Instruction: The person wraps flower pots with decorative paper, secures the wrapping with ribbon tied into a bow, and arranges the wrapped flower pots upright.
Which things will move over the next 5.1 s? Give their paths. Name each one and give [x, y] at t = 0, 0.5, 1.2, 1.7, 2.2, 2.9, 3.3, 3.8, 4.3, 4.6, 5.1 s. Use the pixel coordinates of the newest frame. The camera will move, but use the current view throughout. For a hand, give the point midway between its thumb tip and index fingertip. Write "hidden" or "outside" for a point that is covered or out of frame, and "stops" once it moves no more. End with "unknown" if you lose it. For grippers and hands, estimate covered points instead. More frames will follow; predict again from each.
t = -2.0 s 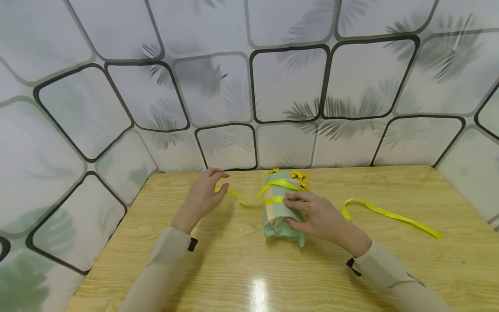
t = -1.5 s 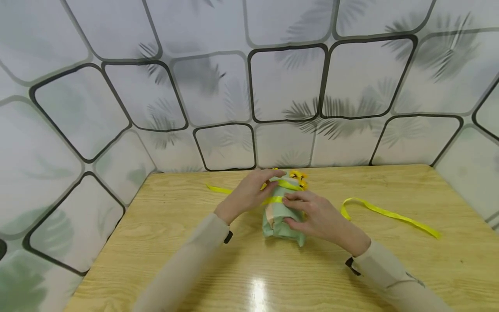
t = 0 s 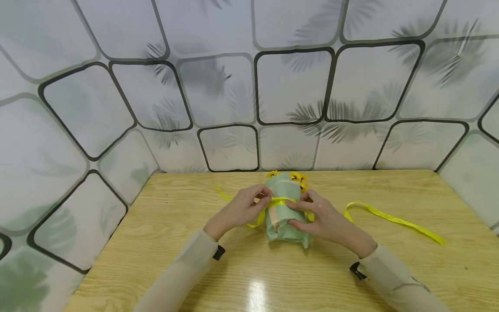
left hand: [272, 199] [267, 199] [280, 194] [279, 205] [283, 200] [283, 200] [286, 199] [286, 197] [285, 196] [286, 196] [282, 200]
right hand: [287, 213] [288, 214] [292, 210] [294, 202] [292, 190] [291, 200] [294, 199] [296, 195] [296, 202] stops

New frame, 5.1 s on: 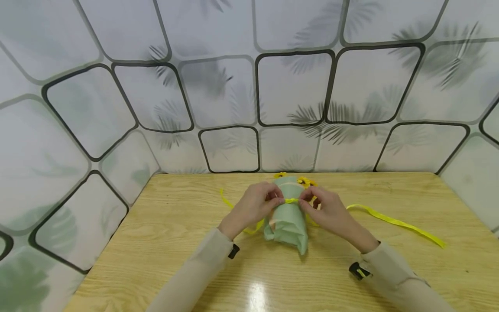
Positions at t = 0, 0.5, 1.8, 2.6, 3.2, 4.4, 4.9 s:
right hand: [299, 202] [302, 206] [301, 204] [307, 207] [310, 203] [317, 202] [330, 199]

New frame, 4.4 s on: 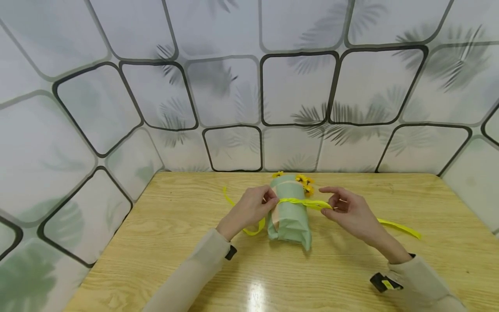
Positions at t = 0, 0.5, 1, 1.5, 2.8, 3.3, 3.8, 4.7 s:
right hand: [319, 201] [332, 198] [332, 202] [328, 211] [352, 195] [360, 197] [352, 199] [355, 216]

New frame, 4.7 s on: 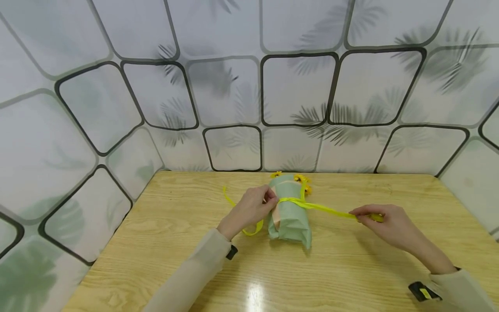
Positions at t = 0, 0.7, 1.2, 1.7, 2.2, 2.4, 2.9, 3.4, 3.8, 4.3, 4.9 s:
left hand: [277, 201] [276, 201] [276, 201] [272, 205] [267, 208] [265, 208] [260, 208] [256, 205] [261, 192] [265, 194] [272, 198]
right hand: [354, 215] [387, 202] unknown

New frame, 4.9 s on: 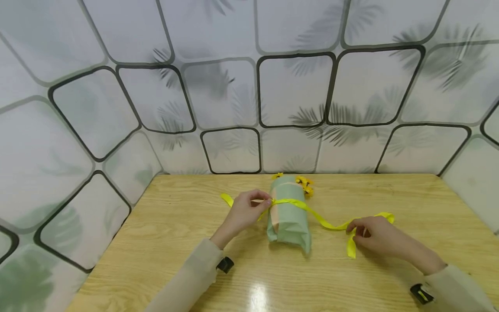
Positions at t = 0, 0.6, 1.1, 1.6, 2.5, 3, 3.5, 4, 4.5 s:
yellow ribbon: [300, 204] [300, 204] [299, 204] [300, 205] [277, 201] stops
left hand: [271, 201] [259, 197] [261, 193] [266, 193] [265, 196] [269, 192] [267, 195] [256, 189] [252, 246]
right hand: [351, 236] [412, 186] [387, 177] [332, 174] [273, 190] [271, 197] [274, 196] stops

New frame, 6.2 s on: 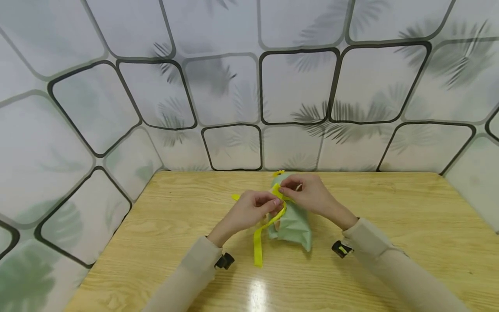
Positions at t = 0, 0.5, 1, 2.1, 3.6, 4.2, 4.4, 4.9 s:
yellow ribbon: [281, 200] [277, 203] [277, 201] [288, 197] stops
left hand: [280, 205] [278, 191] [275, 189] [268, 193] [269, 195] [266, 194] stops
right hand: [279, 190] [278, 191] [280, 194] [311, 189] [332, 203] [340, 220] [325, 212] [294, 211]

